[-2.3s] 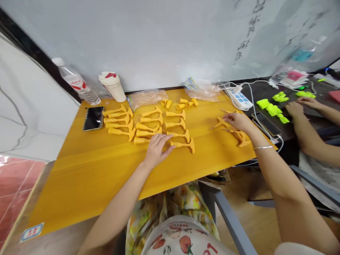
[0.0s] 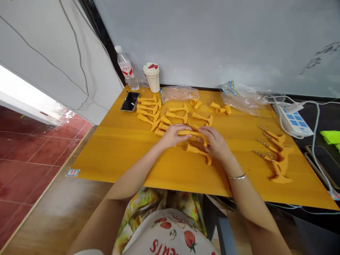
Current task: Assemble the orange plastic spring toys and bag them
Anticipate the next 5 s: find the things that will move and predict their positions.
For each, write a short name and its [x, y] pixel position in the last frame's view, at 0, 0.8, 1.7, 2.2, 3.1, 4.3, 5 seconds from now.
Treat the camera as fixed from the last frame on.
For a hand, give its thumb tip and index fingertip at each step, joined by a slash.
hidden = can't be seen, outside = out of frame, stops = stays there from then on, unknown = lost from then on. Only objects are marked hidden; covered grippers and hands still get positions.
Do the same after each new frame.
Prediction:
orange T-handle with metal spiral: [198, 135] [201, 134] [236, 122] stops
orange plastic sleeve cap: [183, 132] [187, 135] [216, 124] [227, 119] stops
orange T-handle with metal spiral: [276, 168] [276, 168] [276, 168] [276, 168] [273, 153] [189, 136] [185, 140]
orange plastic sleeve cap: [215, 106] [215, 106] [215, 106] [205, 114] [179, 134] [173, 139] [169, 139]
left hand: [192, 136]/[192, 132] [192, 136]/[193, 133] [229, 123]/[227, 120] [222, 106]/[222, 104] [179, 139]/[181, 132] [180, 141]/[179, 135] [177, 142]/[178, 138]
right hand: [199, 140]/[196, 131] [203, 134]/[203, 142] [261, 125]/[263, 124] [245, 122]/[245, 123] [255, 137]/[256, 133] [189, 137]/[180, 134] [184, 144]/[184, 138]

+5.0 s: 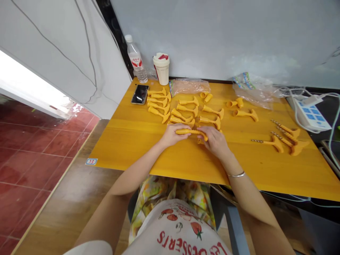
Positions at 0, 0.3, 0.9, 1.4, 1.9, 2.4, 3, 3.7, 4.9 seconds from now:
orange T-handle with metal spiral: [199, 132] [202, 131] [198, 129] [200, 137] [205, 130] [246, 126] [242, 127] stops
orange plastic sleeve cap: [183, 132] [184, 132] [181, 130] [188, 136] [190, 128] [233, 122] stops
clear plastic bag with colorful header: [190, 86] [190, 86] [190, 86] [190, 86] [190, 86] [190, 86] [190, 86] [189, 86] [111, 143]
left hand: [190, 134]/[191, 130] [191, 134]/[192, 130] [188, 132]/[189, 128] [192, 138]/[194, 133] [192, 136]/[192, 121] [191, 134]/[190, 120] [189, 131]/[191, 121] [190, 95]/[187, 96] [130, 137]/[132, 131]
right hand: [199, 136]/[197, 131] [213, 125]/[205, 120] [200, 138]/[199, 124] [207, 125]/[202, 132] [212, 123]/[209, 119] [255, 123]/[253, 124] [196, 143]/[197, 130] [191, 129]/[190, 116] [163, 122]/[162, 114]

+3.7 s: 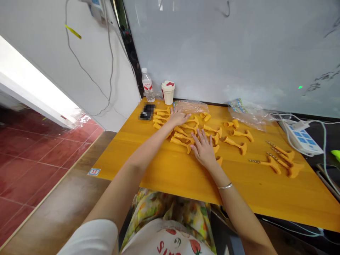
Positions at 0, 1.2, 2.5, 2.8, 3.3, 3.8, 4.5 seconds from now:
clear plastic bag with colorful header: [190, 108] [107, 158] [118, 150] [119, 148] [124, 144] [119, 158] [130, 159]
assembled orange T-shaped toy: [159, 127] [159, 127] [157, 152] [158, 151] [154, 157] [143, 158] [129, 158]
left hand: [190, 115]/[188, 116] [136, 149]/[138, 144] [143, 149]/[145, 150] [145, 152]/[150, 153] [148, 153]/[151, 155] [149, 154]/[152, 156] [160, 160]/[157, 155]
right hand: [191, 145]/[190, 133] [166, 137]/[165, 130] [163, 145]/[164, 150] [164, 142]/[164, 147] [156, 148]/[157, 153] unknown

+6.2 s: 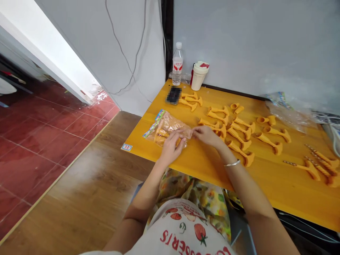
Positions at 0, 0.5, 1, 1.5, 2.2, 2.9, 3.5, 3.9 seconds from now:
clear plastic bag with colorful header: [168, 128] [168, 131] [168, 131] [169, 131] [169, 128] [181, 131] [179, 138] [184, 134]
assembled orange T-shaped toy: [160, 140] [160, 140] [160, 140] [160, 140] [163, 138] [178, 141] [176, 148] [176, 144]
assembled orange T-shaped toy: [165, 132] [165, 132] [165, 132] [165, 132] [164, 131] [179, 135] [177, 142] [179, 137]
assembled orange T-shaped toy: [188, 103] [186, 102] [193, 113] [203, 117] [206, 124] [189, 125] [181, 135] hidden
left hand: [184, 139]/[185, 140] [188, 144]/[188, 141] [188, 144]/[189, 141] [188, 143]/[189, 140] [182, 124]/[179, 131] [206, 138]/[208, 141] [206, 140]/[209, 142] [205, 145]/[206, 140]
right hand: [191, 131]/[190, 135] [193, 111]/[187, 108] [195, 126]/[192, 122] [206, 127]/[202, 125] [217, 122]/[209, 122] [198, 132]/[197, 134] [193, 139]/[190, 140] unknown

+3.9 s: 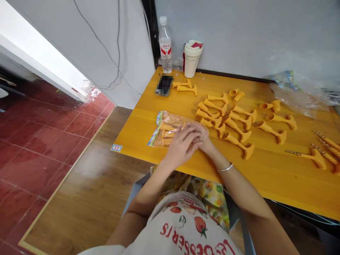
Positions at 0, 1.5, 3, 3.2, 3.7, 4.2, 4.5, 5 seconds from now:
clear plastic bag with colorful header: [174, 131] [180, 130] [180, 128] [180, 128] [181, 130] [180, 130] [180, 129] [183, 130]
assembled orange T-shaped toy: [167, 142] [177, 142] stops
assembled orange T-shaped toy: [169, 135] [177, 134] stops
assembled orange T-shaped toy: hidden [178, 125] [176, 119] [175, 118] [176, 121] stops
left hand: [198, 141]/[199, 136] [166, 132]/[167, 123] [165, 132]/[165, 123] stops

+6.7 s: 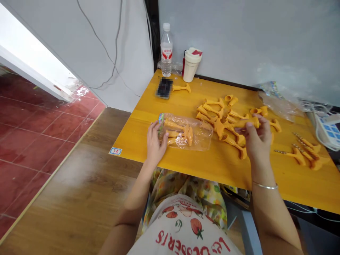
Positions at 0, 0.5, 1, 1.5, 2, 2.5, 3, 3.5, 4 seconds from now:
clear plastic bag with colorful header: [185, 132] [180, 133] [186, 141] [186, 141] [189, 138] [187, 137] [190, 138] [189, 140] [183, 136]
assembled orange T-shaped toy: [177, 142] [177, 142] [182, 148] [182, 151] [180, 148] [179, 148] [179, 148] [178, 148] [173, 144]
assembled orange T-shaped toy: [177, 135] [177, 135] [184, 141] [182, 144] [180, 141] [180, 140] [180, 140] [179, 141] [174, 137]
assembled orange T-shaped toy: [176, 126] [176, 126] [188, 134] [179, 129] [180, 129] [180, 129] [180, 129] [180, 129] [172, 125]
assembled orange T-shaped toy: [239, 125] [217, 139] [200, 137] [183, 135] [183, 135] [183, 134] [183, 134] [181, 134] [174, 130]
assembled orange T-shaped toy: [182, 88] [182, 88] [182, 88] [182, 88] [182, 88] [177, 88] [217, 94] [214, 146] [195, 140]
left hand: [167, 134]/[163, 124] [210, 139]/[205, 134] [215, 151]/[218, 151] [180, 138]/[177, 135] [163, 135]/[161, 127] [164, 134]/[161, 127] [163, 133]/[160, 127] [166, 135]/[163, 130] [166, 135]/[162, 129]
right hand: [247, 122]/[252, 116] [227, 142]/[229, 138] [202, 141]/[202, 135] [196, 147]/[195, 133] [208, 111]/[205, 111] [177, 92]/[176, 83] [217, 91]/[223, 78] [224, 152]/[230, 146] [202, 146]/[204, 143]

